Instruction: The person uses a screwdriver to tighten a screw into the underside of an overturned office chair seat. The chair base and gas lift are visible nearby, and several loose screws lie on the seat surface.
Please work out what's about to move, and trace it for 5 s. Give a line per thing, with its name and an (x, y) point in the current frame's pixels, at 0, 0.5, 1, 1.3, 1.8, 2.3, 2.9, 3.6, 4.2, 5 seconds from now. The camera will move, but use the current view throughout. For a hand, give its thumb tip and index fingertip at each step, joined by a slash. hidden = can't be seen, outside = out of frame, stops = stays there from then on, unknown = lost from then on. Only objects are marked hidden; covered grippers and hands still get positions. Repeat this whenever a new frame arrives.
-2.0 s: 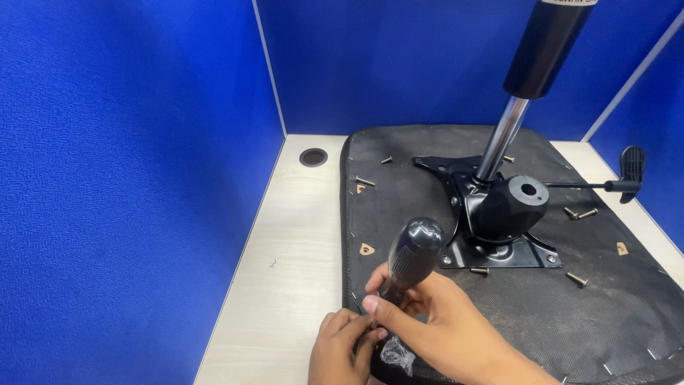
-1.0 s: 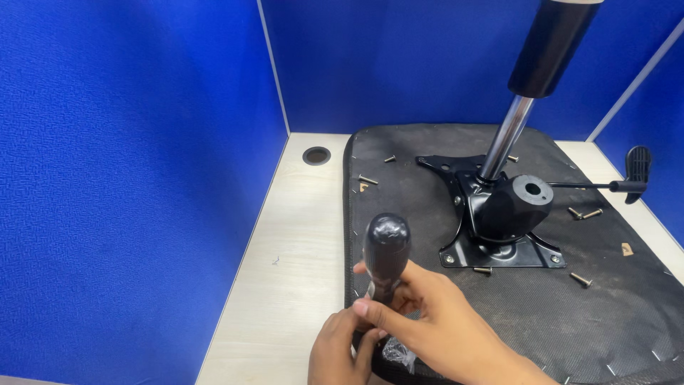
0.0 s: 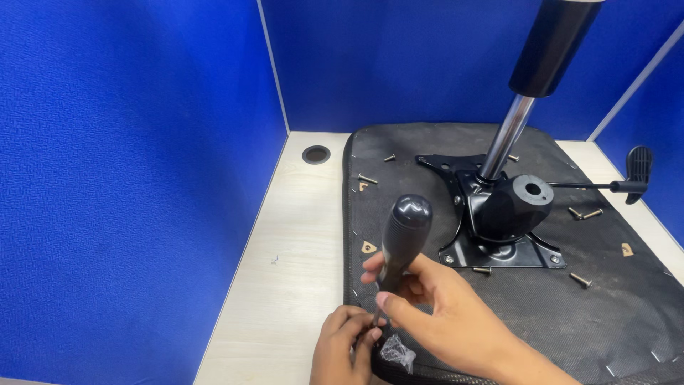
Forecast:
black-handled screwdriver: (400, 248) (389, 247) (402, 256) (389, 263) (403, 269) (396, 269) (382, 265) (392, 282) (404, 277) (392, 287)
left hand: (374, 332)/(379, 320) (387, 338)/(377, 326) (370, 333)/(378, 326) (381, 336)/(375, 317) (372, 331)/(371, 320) (382, 328)/(363, 314) (370, 328)/(375, 323) (376, 331)/(373, 317) (382, 328)/(368, 322) (378, 330)/(364, 315)
right hand: (379, 299)/(365, 267) (369, 300)/(376, 274) (382, 300)/(368, 274) (368, 302)/(364, 275) (374, 311)/(366, 288) (372, 310)/(369, 284) (376, 304)/(375, 275) (374, 321)/(366, 294) (373, 312)/(373, 283) (361, 320)/(371, 303)

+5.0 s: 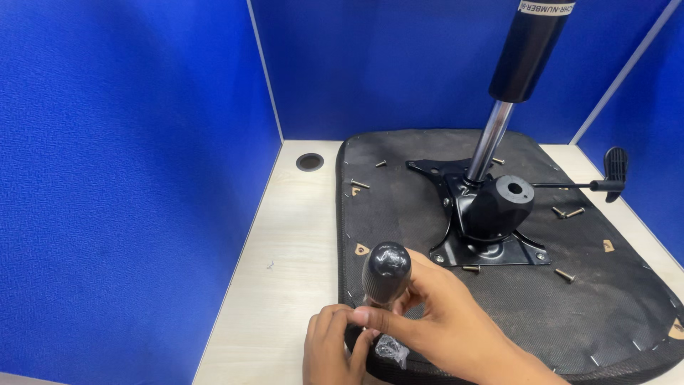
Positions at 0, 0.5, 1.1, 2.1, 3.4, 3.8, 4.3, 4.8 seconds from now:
black-handled screwdriver: (384, 284) (396, 251) (388, 253) (310, 321) (428, 247) (420, 250) (417, 251) (414, 253)
left hand: (373, 331)/(359, 316) (370, 332)/(367, 318) (371, 329)/(366, 326) (373, 335)/(376, 322) (378, 340)/(365, 328) stops
right hand: (354, 317)/(364, 301) (386, 293)/(366, 260) (372, 298)/(365, 254) (343, 332)/(333, 326) (399, 251)/(394, 268) (388, 258)/(385, 274) (385, 260)/(381, 275) (376, 267)/(378, 281)

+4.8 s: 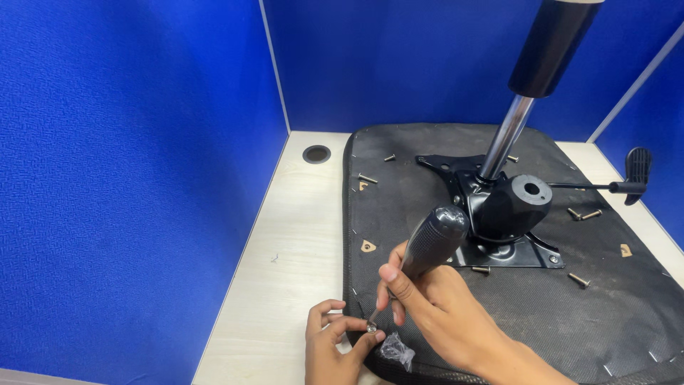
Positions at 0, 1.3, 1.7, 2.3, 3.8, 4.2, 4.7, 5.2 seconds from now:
black-handled screwdriver: (423, 255) (403, 266) (400, 268) (398, 252) (374, 270) (374, 254) (387, 270) (393, 251)
left hand: (384, 337)/(368, 330) (372, 333)/(368, 321) (373, 334)/(370, 316) (367, 336)/(376, 312) (380, 332)/(372, 318) (375, 331)/(371, 317) (382, 334)/(372, 316) (374, 332)/(377, 321)
right hand: (384, 267)/(385, 281) (366, 297)/(360, 278) (366, 319)/(363, 300) (371, 304)/(378, 295) (361, 306)/(355, 267) (360, 287)/(363, 264) (362, 302)/(365, 282) (372, 281)/(370, 255)

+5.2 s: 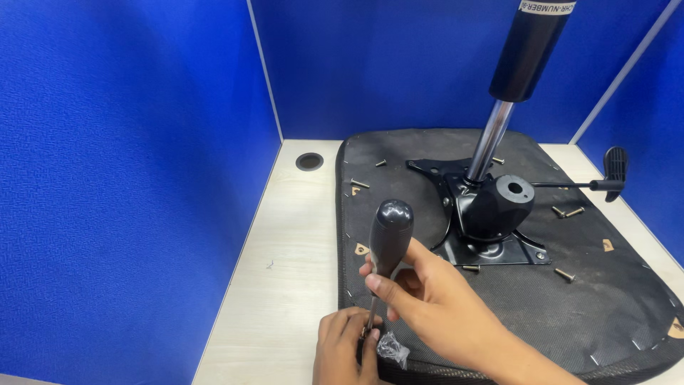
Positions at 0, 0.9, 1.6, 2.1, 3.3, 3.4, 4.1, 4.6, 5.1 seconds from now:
black-handled screwdriver: (387, 251) (378, 272) (377, 265) (374, 269) (380, 254) (387, 259) (376, 274) (388, 268) (386, 265)
right hand: (368, 281)/(365, 257) (356, 303)/(353, 287) (353, 294)/(353, 285) (362, 304)/(352, 279) (373, 293)/(362, 253) (370, 295)/(369, 265) (363, 308)/(369, 290) (371, 301)/(362, 264) (362, 298)/(368, 279)

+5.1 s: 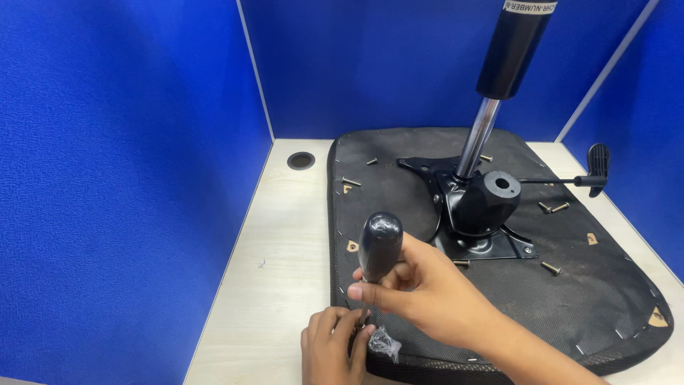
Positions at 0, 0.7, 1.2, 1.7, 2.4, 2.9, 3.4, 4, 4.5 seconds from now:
black-handled screwdriver: (376, 260) (368, 250) (368, 253) (356, 254) (355, 275) (367, 286) (397, 276) (364, 295) (340, 265)
left hand: (368, 330)/(364, 310) (360, 334)/(363, 310) (365, 326)/(358, 319) (358, 336)/(361, 320) (362, 329)/(368, 315) (371, 339)/(369, 311) (359, 331)/(361, 320) (370, 340)/(365, 322) (355, 335)/(359, 315)
right hand: (352, 292)/(359, 274) (361, 286)/(360, 265) (351, 293)/(355, 271) (350, 292)/(348, 268) (348, 307)/(349, 282) (360, 319)/(362, 303) (364, 318)/(370, 293) (354, 331)/(366, 305) (353, 297)/(343, 266)

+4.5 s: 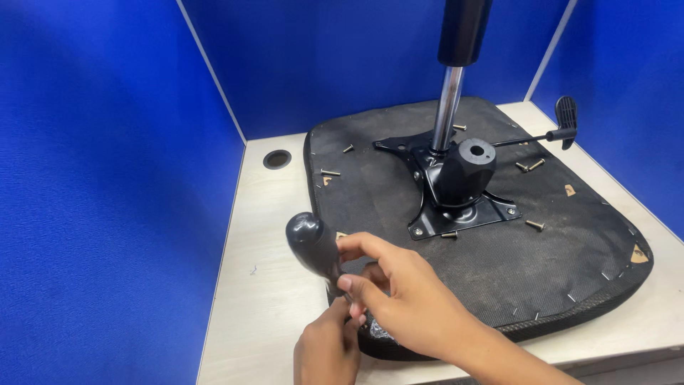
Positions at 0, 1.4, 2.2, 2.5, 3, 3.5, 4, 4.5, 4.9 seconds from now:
black-handled screwdriver: (324, 256) (369, 275) (346, 285) (355, 273) (358, 275) (360, 242) (365, 282) (381, 245) (402, 297)
left hand: (354, 322)/(355, 301) (400, 284)/(357, 220) (396, 252)/(385, 273) (398, 243)/(352, 244) (397, 245)/(394, 271) (379, 223)/(386, 218) (388, 231)/(383, 290) (358, 223)/(391, 221) (441, 242)/(421, 306)
right hand: (342, 285)/(328, 256) (380, 307)/(347, 281) (372, 315)/(364, 294) (367, 304)/(365, 280) (376, 318)/(367, 299) (367, 291)/(360, 265) (373, 321)/(364, 320) (366, 299)/(359, 275) (374, 317)/(376, 330)

